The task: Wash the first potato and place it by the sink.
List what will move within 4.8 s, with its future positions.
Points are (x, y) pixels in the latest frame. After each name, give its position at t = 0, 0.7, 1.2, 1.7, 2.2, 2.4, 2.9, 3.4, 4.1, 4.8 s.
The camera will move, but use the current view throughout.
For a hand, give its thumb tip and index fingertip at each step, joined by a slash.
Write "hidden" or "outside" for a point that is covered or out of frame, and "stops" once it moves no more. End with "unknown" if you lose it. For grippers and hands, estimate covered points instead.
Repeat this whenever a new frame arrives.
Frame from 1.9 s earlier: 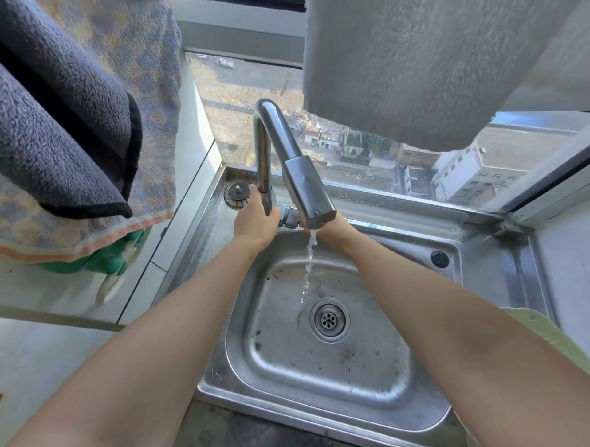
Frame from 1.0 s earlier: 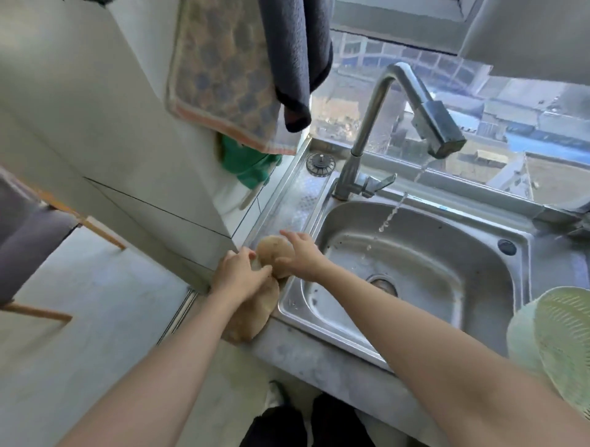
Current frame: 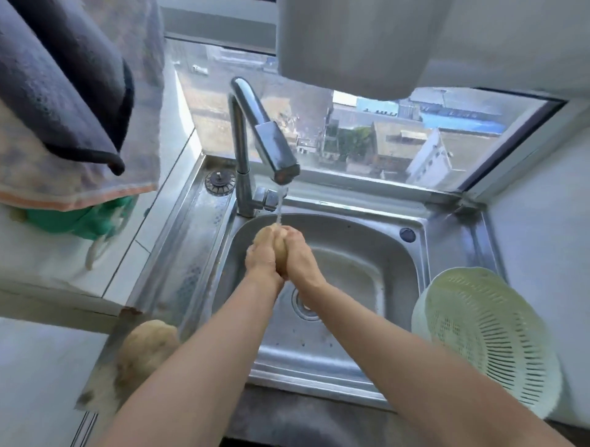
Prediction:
small oval yellow potato: (278, 247) (269, 252) (257, 237) (284, 242) (282, 263) (289, 260) (284, 259) (280, 242) (262, 250) (279, 257)
left hand: (282, 223)/(280, 233) (258, 232)/(282, 234) (251, 234)/(272, 234) (287, 223)/(283, 228) (278, 226)/(291, 236) (291, 233)/(289, 236) (281, 229)/(287, 237) (265, 219)/(278, 238) (257, 246)/(264, 247) (276, 242)/(285, 252)
right hand: (290, 230)/(276, 234) (267, 231)/(261, 234) (258, 233)/(262, 227) (290, 232)/(276, 239) (288, 247)/(272, 250) (290, 246)/(272, 251) (286, 245)/(271, 253) (276, 226)/(283, 235) (272, 233)/(269, 234) (283, 230)/(276, 237)

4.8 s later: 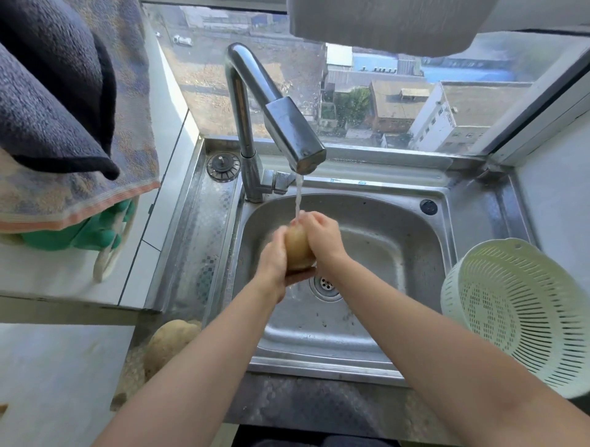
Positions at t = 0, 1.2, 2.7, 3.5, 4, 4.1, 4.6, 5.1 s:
small oval yellow potato: (297, 246) (302, 247) (314, 254) (324, 249) (308, 250) (308, 252) (307, 249) (299, 240)
left hand: (291, 230)/(302, 239) (288, 226)/(310, 257) (304, 221)/(319, 232) (302, 230)/(302, 234) (310, 222)/(298, 220) (292, 223)/(302, 228) (297, 224)/(302, 231) (288, 218)/(302, 229)
right hand: (298, 216)/(292, 225) (299, 215)/(291, 224) (328, 258)/(319, 274) (330, 231)/(307, 264) (313, 220)/(304, 251) (313, 224)/(304, 250) (313, 222)/(310, 244) (288, 226)/(297, 223)

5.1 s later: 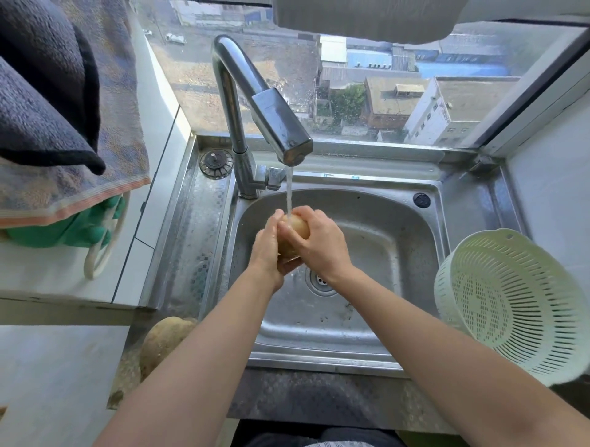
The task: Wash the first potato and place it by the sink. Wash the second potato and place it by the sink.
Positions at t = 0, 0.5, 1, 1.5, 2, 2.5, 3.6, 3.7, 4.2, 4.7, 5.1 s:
small oval yellow potato: (292, 234) (292, 237) (291, 236) (289, 242) (288, 235) (291, 235) (287, 244) (283, 251) (189, 285) (191, 278) (197, 266)
large long spotted potato: (166, 345) (166, 345) (166, 345) (166, 345) (166, 345) (166, 345) (166, 345) (166, 345) (168, 351) (149, 364) (226, 300)
left hand: (281, 213)/(296, 224) (280, 215)/(293, 217) (299, 215)/(293, 236) (291, 213)/(290, 223) (262, 206)/(278, 206) (262, 205)/(280, 205) (251, 232)/(269, 244) (244, 234)/(256, 253) (216, 331)/(162, 313) (178, 311)/(148, 310) (228, 249)/(203, 254)
right hand: (281, 220)/(291, 218) (293, 201)/(284, 210) (305, 212)/(296, 228) (302, 213)/(293, 239) (282, 204)/(281, 231) (281, 211)/(284, 225) (279, 241)/(291, 228) (280, 235)/(296, 238) (175, 287)/(205, 258) (196, 277)/(211, 249) (258, 240)/(246, 261)

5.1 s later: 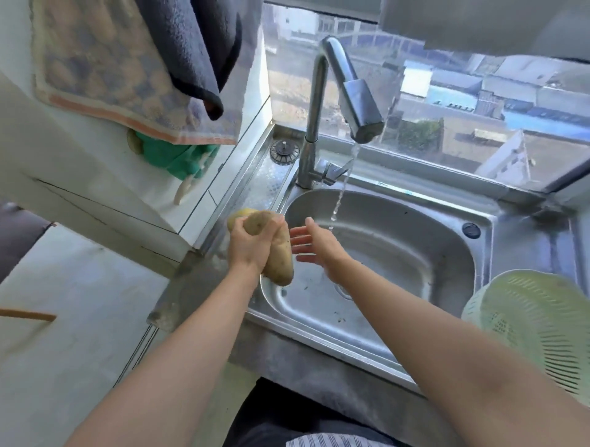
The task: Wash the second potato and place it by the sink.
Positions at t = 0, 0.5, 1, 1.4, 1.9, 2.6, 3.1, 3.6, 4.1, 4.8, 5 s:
large long spotted potato: (273, 247) (345, 232) (336, 229) (337, 229) (328, 234) (331, 242) (334, 244) (333, 241) (335, 231) (343, 225) (341, 226)
left hand: (283, 213)/(258, 217) (339, 202)/(335, 207) (325, 203)/(328, 207) (309, 201)/(328, 199) (301, 203)/(321, 203) (307, 207)/(327, 209) (311, 207)/(332, 212) (309, 205)/(329, 208) (320, 200)/(316, 207) (344, 206)/(335, 206) (334, 201)/(331, 205)
right hand: (306, 219)/(290, 236) (347, 203)/(333, 223) (346, 207)/(340, 224) (333, 200)/(326, 226) (321, 208)/(319, 226) (328, 222)/(319, 238) (333, 224)/(324, 237) (330, 221)/(322, 235) (336, 215)/(329, 223) (349, 207)/(336, 229) (348, 212)/(338, 232)

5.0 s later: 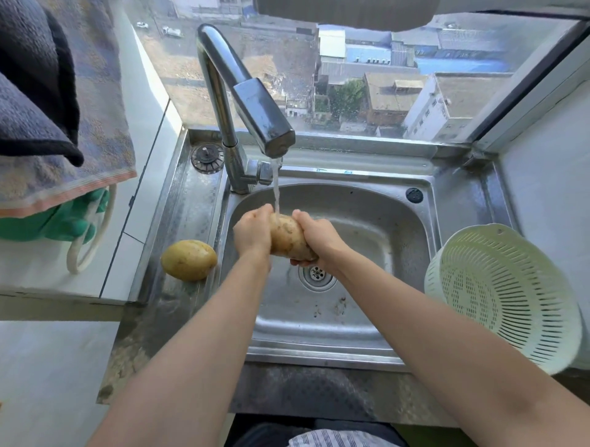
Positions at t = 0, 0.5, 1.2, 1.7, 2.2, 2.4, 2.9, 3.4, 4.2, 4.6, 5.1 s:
large long spotted potato: (287, 237) (292, 235) (283, 246) (288, 234) (282, 233) (282, 234) (283, 236) (291, 229) (288, 232) (274, 232) (267, 231)
left hand: (274, 206)/(272, 211) (271, 202)/(281, 215) (268, 202)/(268, 209) (295, 226)/(278, 197) (289, 217)/(272, 197) (288, 220)/(271, 198) (290, 221)/(273, 199) (282, 234)/(270, 207) (288, 221)/(269, 211) (276, 217)/(254, 204) (266, 217)/(246, 207)
right hand: (292, 214)/(288, 237) (300, 223)/(286, 241) (303, 220)/(286, 237) (308, 207)/(292, 230) (295, 207)/(287, 227) (295, 208)/(287, 229) (298, 208)/(288, 228) (303, 206)/(284, 226) (291, 209)/(286, 227) (281, 228)/(274, 226) (270, 231)/(265, 223)

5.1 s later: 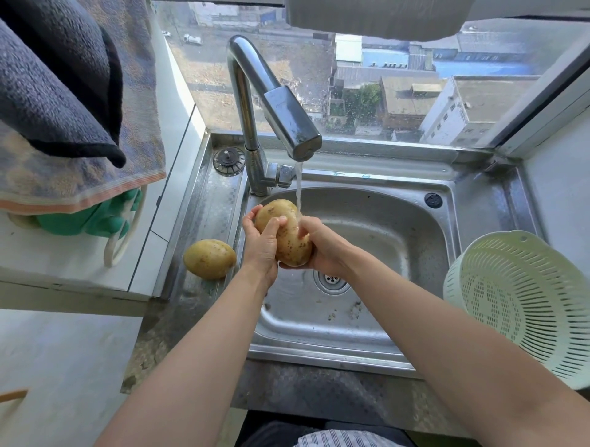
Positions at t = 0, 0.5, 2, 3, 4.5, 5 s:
large long spotted potato: (286, 232) (285, 232) (295, 229) (294, 236) (293, 225) (292, 243)
left hand: (285, 219)/(265, 208) (278, 219)/(263, 214) (287, 207)/(312, 226) (267, 218)/(297, 230) (302, 203)/(289, 220) (265, 218)/(285, 223)
right hand: (289, 233)/(283, 225) (297, 230)/(277, 227) (288, 204)/(290, 207) (287, 222)/(286, 215) (316, 209)/(301, 206) (292, 206)/(287, 215)

